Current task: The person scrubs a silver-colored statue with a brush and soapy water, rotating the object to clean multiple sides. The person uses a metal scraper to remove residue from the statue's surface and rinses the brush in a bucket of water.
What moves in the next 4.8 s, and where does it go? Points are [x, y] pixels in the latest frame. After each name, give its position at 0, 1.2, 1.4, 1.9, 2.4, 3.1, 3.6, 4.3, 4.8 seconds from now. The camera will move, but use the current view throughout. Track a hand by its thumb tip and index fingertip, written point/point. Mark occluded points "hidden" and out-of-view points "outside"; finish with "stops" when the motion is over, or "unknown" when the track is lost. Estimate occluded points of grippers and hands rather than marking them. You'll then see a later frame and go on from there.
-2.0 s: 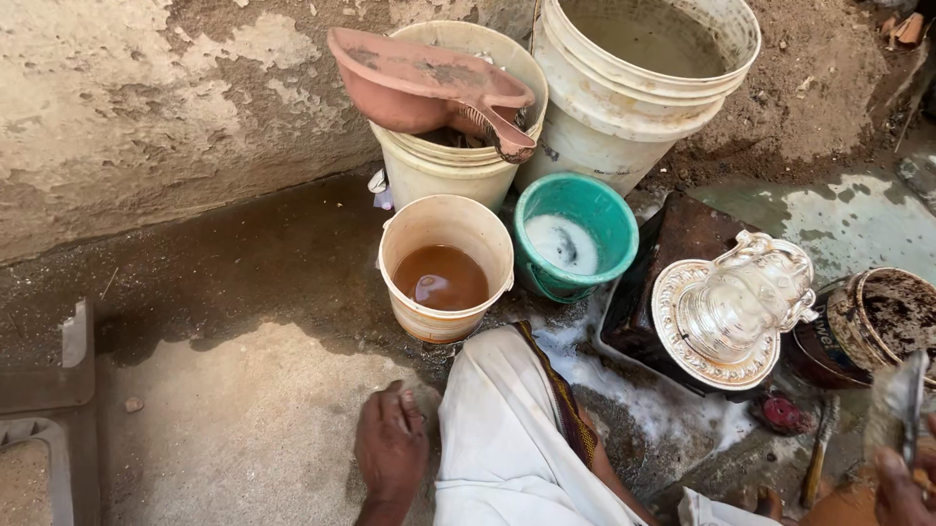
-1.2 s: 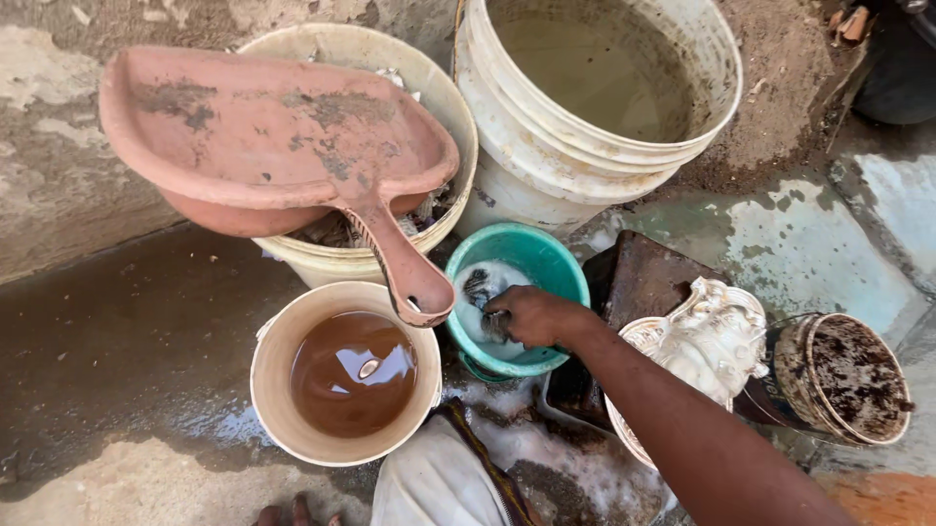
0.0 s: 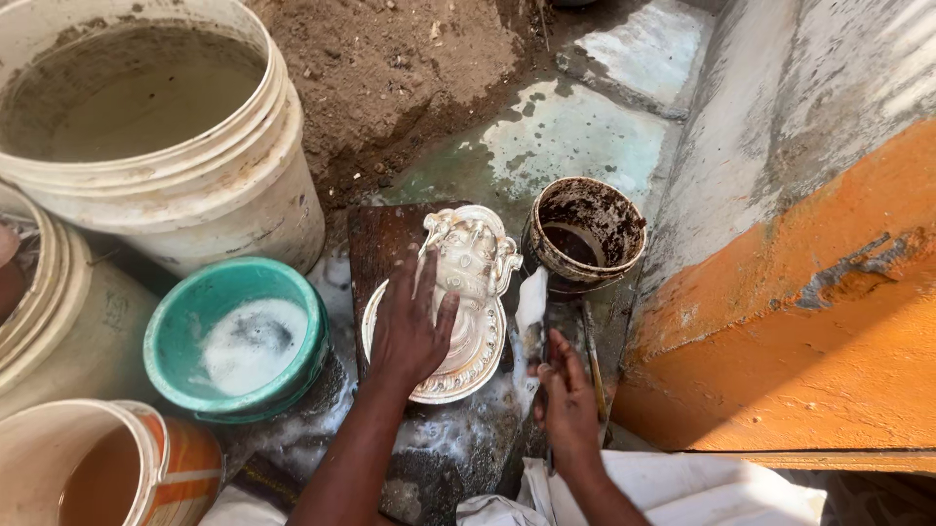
silver statue: [450, 302] [447, 280] [447, 285] [444, 289] [440, 286] [439, 298] [440, 318] stops
black-handled scrub brush: [537, 343] [501, 312] [500, 268] [462, 242] [472, 218] [482, 240] [515, 363] [497, 295] [498, 314]
left hand: [459, 297]/[436, 242] [476, 339]/[455, 247] [470, 334]/[466, 244] [476, 325]/[473, 264] [481, 357]/[459, 264] [473, 349]/[452, 255] [473, 314]/[455, 268] [466, 317]/[461, 283] [460, 304]/[447, 265]
right hand: [556, 362]/[566, 330] [506, 330]/[512, 295] [497, 292]/[509, 274] [468, 275]/[480, 246] [495, 283]/[491, 251] [496, 290]/[500, 257] [506, 373]/[515, 345] [501, 327]/[512, 309] [497, 305]/[504, 282]

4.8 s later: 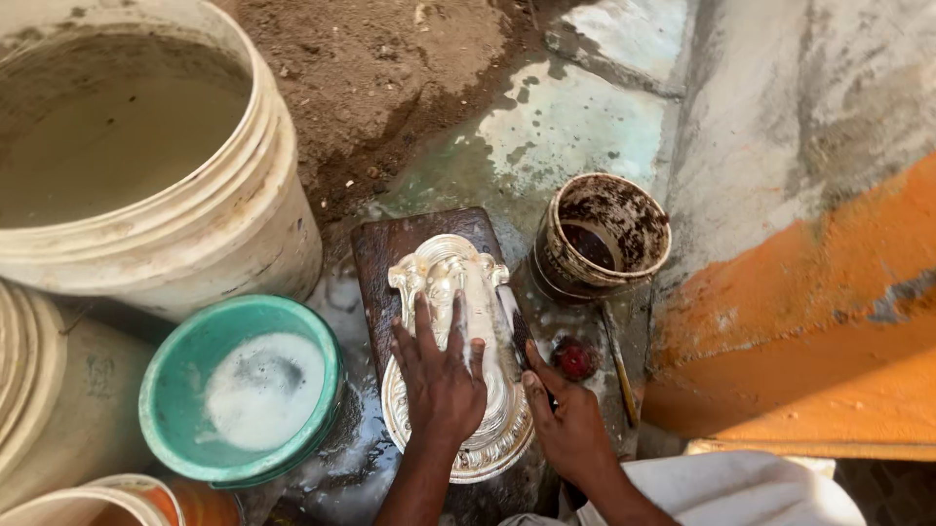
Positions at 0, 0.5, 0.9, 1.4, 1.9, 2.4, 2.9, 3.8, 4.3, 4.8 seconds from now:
silver statue: [453, 355] [449, 353] [448, 342] [453, 352] [449, 350] [456, 357] [456, 335] [454, 350] stops
black-handled scrub brush: [521, 339] [475, 254] [487, 306] [465, 238] [492, 333] [469, 259] [495, 260] [528, 334] [493, 251] [511, 296]
left hand: [479, 333]/[459, 289] [466, 349]/[448, 302] [459, 337]/[447, 291] [465, 344]/[452, 299] [462, 336]/[448, 290] [471, 329]/[456, 273] [472, 324]/[460, 270] [471, 322]/[456, 268] [469, 325]/[457, 271] [471, 321]/[457, 262]
right hand: [520, 331]/[522, 301] [485, 305]/[488, 290] [483, 315]/[491, 291] [474, 283]/[482, 264] [496, 365]/[497, 324] [487, 287]/[487, 269] [499, 298]/[498, 268] [534, 358]/[523, 325] [505, 308]/[510, 276] [519, 316]/[516, 290]

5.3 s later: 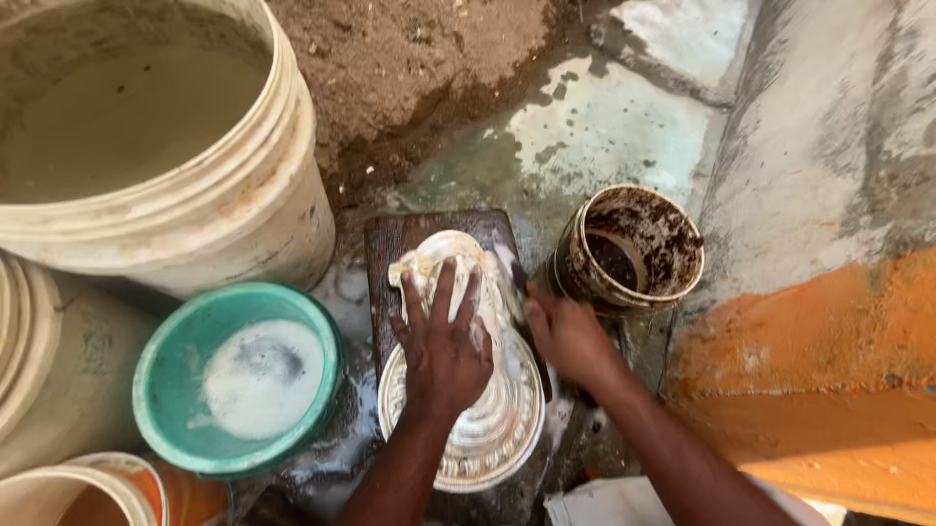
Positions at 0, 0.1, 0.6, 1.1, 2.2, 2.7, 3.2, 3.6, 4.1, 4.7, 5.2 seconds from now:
silver statue: [456, 357] [436, 350] [442, 349] [442, 362] [446, 345] [444, 348] [444, 337] [438, 348] [445, 351] [440, 335] [449, 348]
black-handled scrub brush: [519, 281] [479, 229] [483, 245] [463, 235] [462, 213] [480, 226] [500, 250] [485, 255] [506, 316] [512, 314] [515, 307]
right hand: [503, 269]/[505, 225] [496, 266]/[500, 246] [487, 270]/[483, 249] [474, 249]/[475, 233] [479, 249]/[483, 232] [493, 256]/[481, 232] [506, 292]/[513, 265] [487, 298]/[496, 273] [504, 336]/[500, 286] [518, 343]/[519, 314] [499, 314]/[510, 288]

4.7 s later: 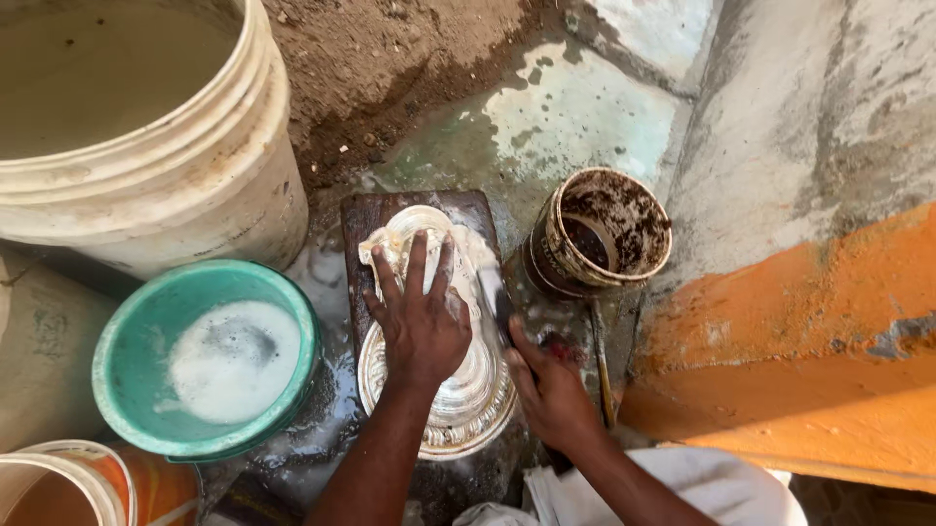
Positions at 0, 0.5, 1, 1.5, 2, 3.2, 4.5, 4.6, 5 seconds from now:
silver statue: [433, 329] [442, 343] [424, 319] [434, 339] [442, 337] [437, 340] [430, 353] [433, 341] [430, 325]
black-handled scrub brush: [503, 311] [507, 303] [510, 361] [600, 410] [376, 341] [539, 377] [531, 391] [526, 386] [463, 386]
left hand: [463, 313]/[448, 249] [463, 316]/[450, 252] [455, 294]/[440, 233] [467, 305]/[438, 249] [490, 428]/[454, 374] [403, 419]/[365, 389] [426, 296]/[393, 254] [432, 286]/[378, 250] [377, 252]/[363, 252]
right hand: [509, 339]/[510, 312] [492, 310]/[502, 285] [537, 415]/[539, 372] [596, 442]/[619, 373] [436, 406]/[408, 353] [571, 402]/[550, 362] [549, 465]/[550, 393] [542, 460]/[542, 396] [472, 455]/[471, 385]

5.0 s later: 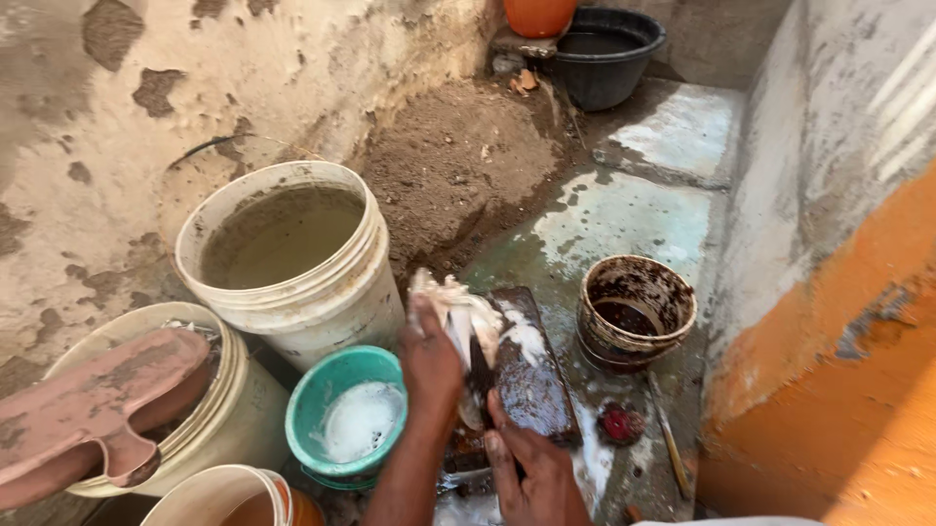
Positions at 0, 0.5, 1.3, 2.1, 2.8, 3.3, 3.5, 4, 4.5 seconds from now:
silver statue: [461, 333] [439, 317] [440, 321] [423, 329] [423, 319] [440, 374] [471, 368] [448, 327] [467, 321]
black-handled scrub brush: [477, 365] [462, 365] [458, 352] [492, 343] [433, 295] [531, 398] [515, 360] [455, 343] [478, 333]
left hand: [415, 282]/[418, 291] [409, 283]/[413, 301] [423, 304]/[391, 274] [408, 311]/[355, 290] [405, 344]/[363, 299] [410, 349]/[412, 343] [450, 362]/[455, 356] [433, 371]/[427, 354] [450, 402]/[439, 381]
right hand: [485, 412]/[484, 366] [484, 408]/[481, 366] [464, 396]/[463, 350] [499, 413]/[490, 376] [465, 394]/[466, 346] [541, 461]/[539, 414] [520, 426]/[519, 386] [482, 404]/[481, 381] [495, 404]/[498, 358]

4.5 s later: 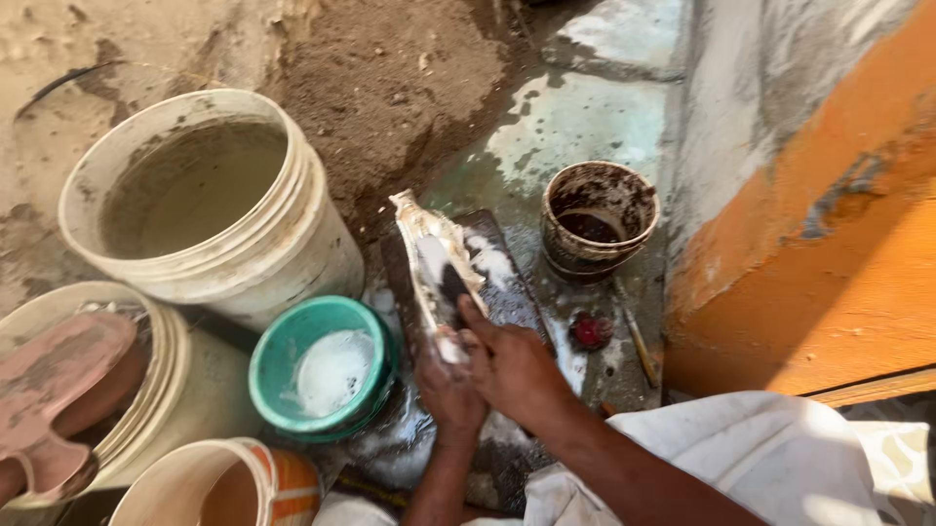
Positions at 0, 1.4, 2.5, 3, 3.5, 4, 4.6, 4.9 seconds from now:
silver statue: [439, 278] [418, 308] [422, 314] [426, 308] [420, 302] [462, 304] [479, 308] [473, 298]
black-handled scrub brush: [452, 289] [497, 317] [482, 359] [450, 293] [435, 277] [559, 334] [541, 316] [548, 319]
left hand: [431, 361]/[418, 342] [415, 332]/[393, 322] [411, 306]/[397, 295] [413, 325]/[400, 316] [404, 333]/[393, 319] [433, 335]/[418, 329] [521, 351]/[507, 281] [528, 349]/[505, 287]
right hand: [478, 359]/[475, 312] [507, 376]/[499, 339] [491, 378]/[487, 335] [482, 365]/[480, 318] [462, 351]/[458, 307] [574, 368]/[586, 331] [552, 343]/[552, 330] [554, 340]/[555, 324]

